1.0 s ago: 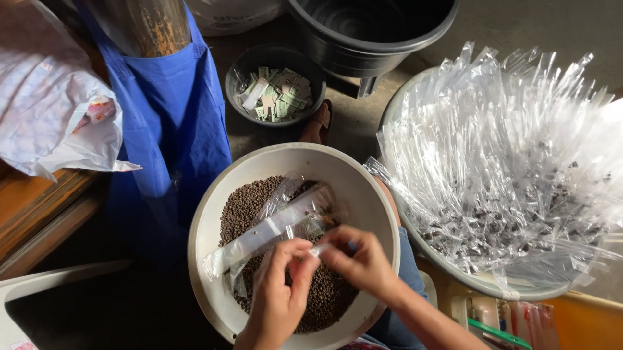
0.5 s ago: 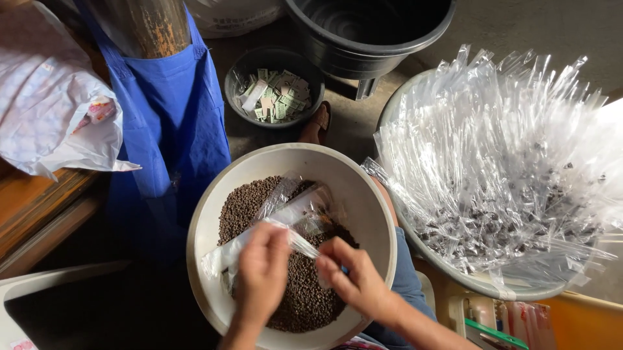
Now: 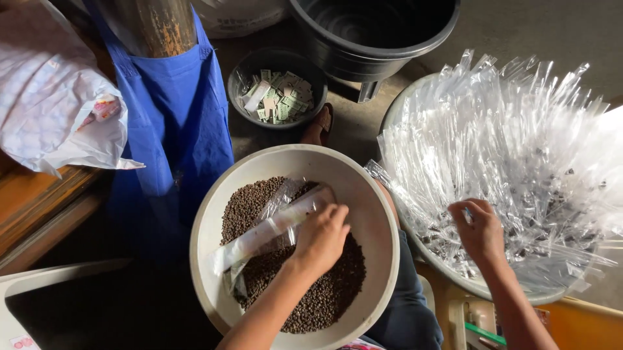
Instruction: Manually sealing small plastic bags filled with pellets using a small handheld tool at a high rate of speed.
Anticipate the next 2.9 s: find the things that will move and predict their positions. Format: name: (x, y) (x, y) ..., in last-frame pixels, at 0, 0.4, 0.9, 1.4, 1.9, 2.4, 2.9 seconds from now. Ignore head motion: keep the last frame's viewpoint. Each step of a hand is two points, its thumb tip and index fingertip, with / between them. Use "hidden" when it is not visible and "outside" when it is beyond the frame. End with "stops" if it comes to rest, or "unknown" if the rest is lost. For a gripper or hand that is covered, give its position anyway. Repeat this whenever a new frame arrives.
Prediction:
small clear plastic bag: hidden (307, 230) (301, 235) (276, 315) (312, 280) (309, 260) (295, 236)
small spoon with blue handle: (402, 243) (442, 223) (329, 246) (330, 226) (368, 222) (350, 269) (332, 317)
left hand: (343, 226)/(345, 216) (319, 261)/(325, 259) (317, 260)/(320, 244) (291, 302)/(248, 290) (347, 280)/(328, 261) (348, 266)/(334, 240) (296, 245)/(302, 221)
right hand: (450, 209)/(451, 206) (444, 206)/(420, 217) (309, 264)/(304, 261) (331, 236)/(334, 244) (375, 207)/(361, 223) (326, 264)/(323, 254) (325, 304)/(314, 303)

